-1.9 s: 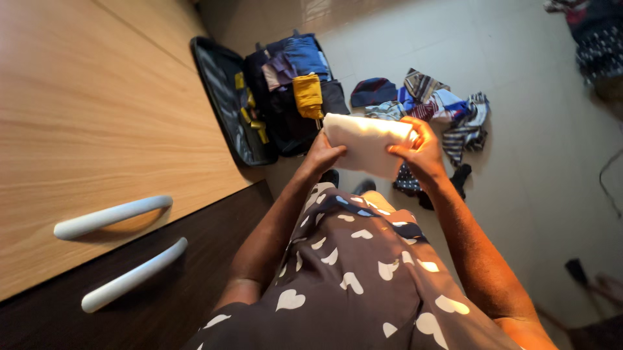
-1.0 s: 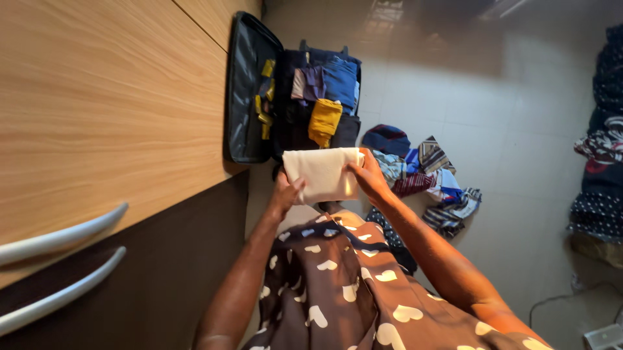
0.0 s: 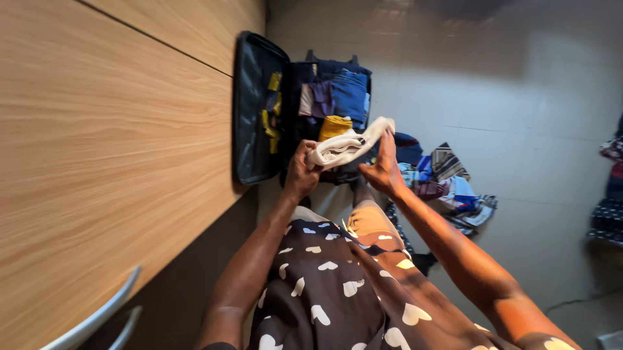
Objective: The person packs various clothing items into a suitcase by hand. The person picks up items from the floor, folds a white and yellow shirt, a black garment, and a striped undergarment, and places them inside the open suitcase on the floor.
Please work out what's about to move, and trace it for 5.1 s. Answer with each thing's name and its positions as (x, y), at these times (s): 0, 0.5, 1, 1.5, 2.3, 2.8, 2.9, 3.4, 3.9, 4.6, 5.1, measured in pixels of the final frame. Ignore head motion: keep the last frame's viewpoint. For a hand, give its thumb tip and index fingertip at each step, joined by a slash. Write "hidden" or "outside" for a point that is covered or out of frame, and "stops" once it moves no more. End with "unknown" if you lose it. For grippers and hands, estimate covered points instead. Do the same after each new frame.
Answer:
white folded garment: (349, 146) (363, 158) (355, 122) (352, 90) (347, 93) (348, 103) (348, 103) (346, 96) (331, 127) stops
left hand: (325, 164)/(319, 148) (368, 140)/(361, 126) (346, 113)/(335, 100) (342, 104)/(334, 71) (339, 110)/(346, 64) (340, 117)/(347, 71) (340, 116)/(347, 68) (341, 114)/(339, 71) (341, 126)/(336, 111) (363, 228)/(368, 213) (419, 318)/(427, 307)
right hand: (361, 163)/(384, 125) (389, 146)/(390, 140) (379, 97)/(375, 96) (365, 96)/(380, 72) (347, 103)/(355, 60) (349, 110)/(356, 66) (349, 110)/(356, 66) (348, 106)/(358, 65) (342, 120)/(352, 94) (376, 232)/(398, 219) (418, 325)/(442, 322)

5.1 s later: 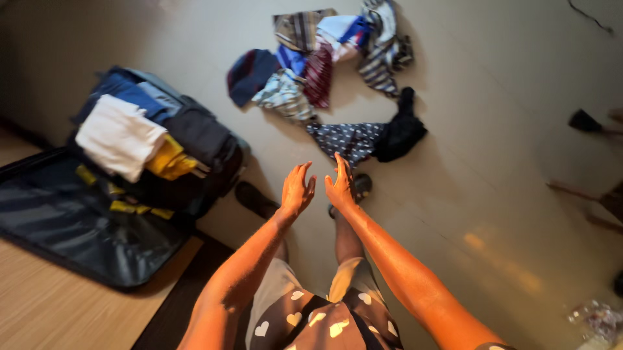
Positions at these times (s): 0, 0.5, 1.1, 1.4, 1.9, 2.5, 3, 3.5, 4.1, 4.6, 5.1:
light striped undergarment: (284, 97) (284, 97) (284, 97) (284, 97) (290, 87) (302, 109) (343, 140) (425, 191) (439, 164) (386, 198) (342, 234)
left hand: (314, 176)/(309, 162) (377, 163)/(372, 148) (301, 96)/(298, 93) (282, 91)/(284, 83) (280, 99)/(281, 91) (279, 107)/(284, 116) (337, 147)/(341, 149) (506, 185)/(512, 173) (574, 264)/(569, 220) (270, 277)/(312, 233) (282, 249)/(266, 248)
right hand: (327, 177)/(337, 153) (386, 159)/(400, 138) (315, 101)/(323, 83) (297, 95)/(302, 82) (294, 99)/(292, 96) (320, 90)/(321, 95) (408, 153)/(406, 138) (497, 263)/(500, 235) (523, 218)/(522, 235) (590, 284)/(587, 252) outside/(498, 288)

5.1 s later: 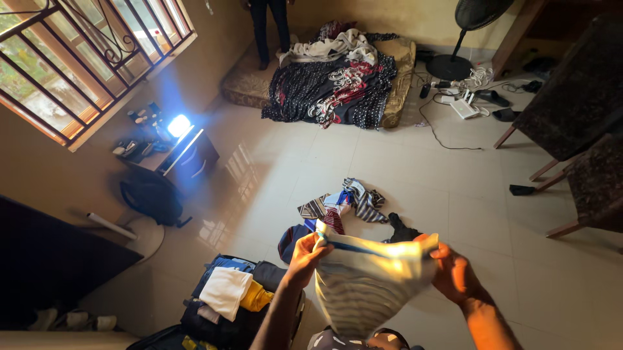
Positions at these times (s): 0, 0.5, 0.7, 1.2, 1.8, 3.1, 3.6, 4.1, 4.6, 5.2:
light striped undergarment: (370, 278) (391, 280) (421, 288) (469, 309) (462, 305) (402, 276) (405, 292) (410, 296) (424, 303) (443, 292)
left hand: (331, 247)/(326, 249) (361, 266)/(351, 234) (362, 277)/(357, 235) (394, 301)/(381, 287) (393, 277)/(382, 263) (336, 241)/(345, 238) (393, 253)/(392, 242) (377, 258)/(380, 243) (402, 278)/(382, 255) (378, 268)/(371, 257)
right hand: (435, 251)/(416, 241) (433, 280)/(425, 257) (469, 271)/(450, 257) (485, 274)/(482, 272) (534, 268)/(505, 257) (444, 224)/(437, 217) (412, 269)/(399, 229) (419, 269)/(419, 256) (450, 264)/(448, 259) (449, 275)/(450, 268)

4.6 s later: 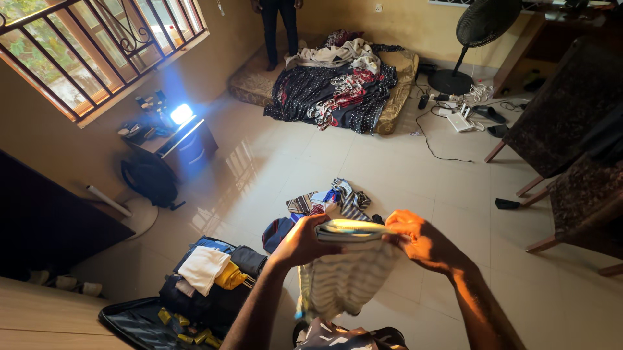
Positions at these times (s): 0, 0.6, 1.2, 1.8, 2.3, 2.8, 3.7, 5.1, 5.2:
light striped undergarment: (347, 264) (368, 259) (376, 257) (359, 251) (372, 230) (364, 252) (357, 252) (370, 258) (373, 258)
left hand: (344, 252)/(333, 232) (327, 243)/(324, 234) (341, 236)/(351, 231) (338, 236)/(337, 218) (338, 229)/(337, 199) (324, 221)/(323, 208) (319, 212)/(333, 213) (331, 239)/(336, 215) (333, 240)/(340, 220)
right hand: (387, 242)/(387, 238) (387, 253)/(390, 248) (406, 219)/(396, 226) (386, 236)/(376, 229) (415, 232)/(410, 220) (412, 236)/(416, 242) (422, 236)/(396, 229) (420, 240)/(422, 246) (420, 240)/(423, 245)

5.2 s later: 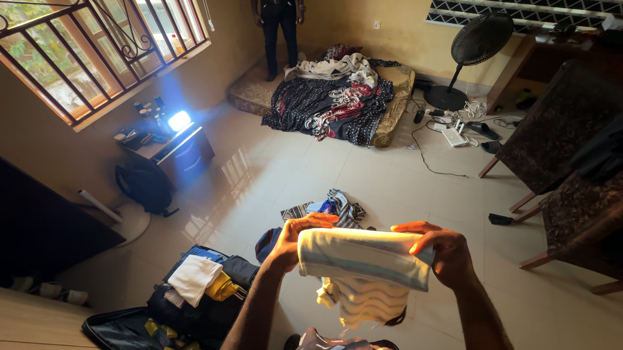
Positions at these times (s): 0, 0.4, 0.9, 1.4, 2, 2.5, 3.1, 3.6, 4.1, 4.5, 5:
light striped undergarment: (364, 266) (363, 256) (361, 259) (367, 257) (357, 255) (368, 243) (364, 245) (367, 246) (366, 248) (359, 258) (365, 249)
left hand: (325, 248)/(332, 228) (325, 242)/(324, 224) (315, 228)/(329, 220) (316, 220)/(336, 223) (320, 233)/(330, 224) (331, 239)/(335, 219) (326, 226)/(324, 210) (310, 226)/(327, 225) (332, 241)/(334, 217) (324, 239)/(323, 228) (330, 247)/(333, 229)
right hand: (411, 249)/(414, 254) (416, 246)/(411, 250) (419, 240)/(410, 229) (427, 231)/(416, 225) (389, 254)/(381, 239) (411, 238)/(401, 223) (406, 237)/(408, 236) (409, 239)/(414, 228) (411, 233)/(392, 231) (395, 250)/(387, 239) (408, 250)/(399, 233)

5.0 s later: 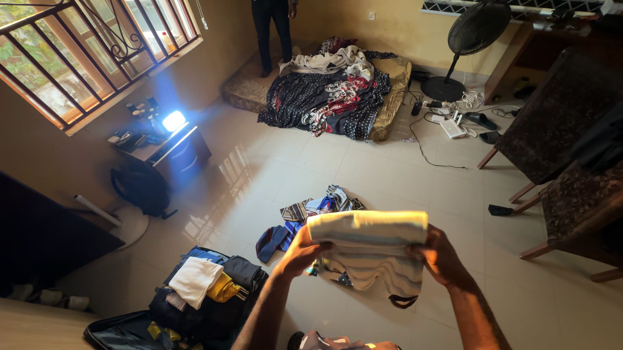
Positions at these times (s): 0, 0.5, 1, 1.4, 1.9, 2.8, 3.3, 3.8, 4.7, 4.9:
light striped undergarment: (368, 248) (370, 254) (371, 256) (365, 250) (366, 245) (371, 250) (371, 247) (371, 245) (362, 227) (366, 224)
left hand: (332, 247)/(335, 229) (328, 237)/(334, 229) (312, 222)/(331, 224) (324, 237)/(325, 220) (324, 232)/(324, 218) (327, 262)/(333, 240) (329, 257)/(330, 229) (305, 230)/(321, 225) (321, 234)/(314, 213) (323, 232)/(324, 219)
right hand: (413, 248)/(402, 230) (409, 250)/(409, 245) (408, 251)/(413, 240) (411, 239)/(396, 236) (407, 241)/(402, 227) (420, 240)/(413, 231) (423, 232)/(421, 232) (422, 242)/(426, 240) (418, 235)/(409, 217) (413, 235)/(411, 218)

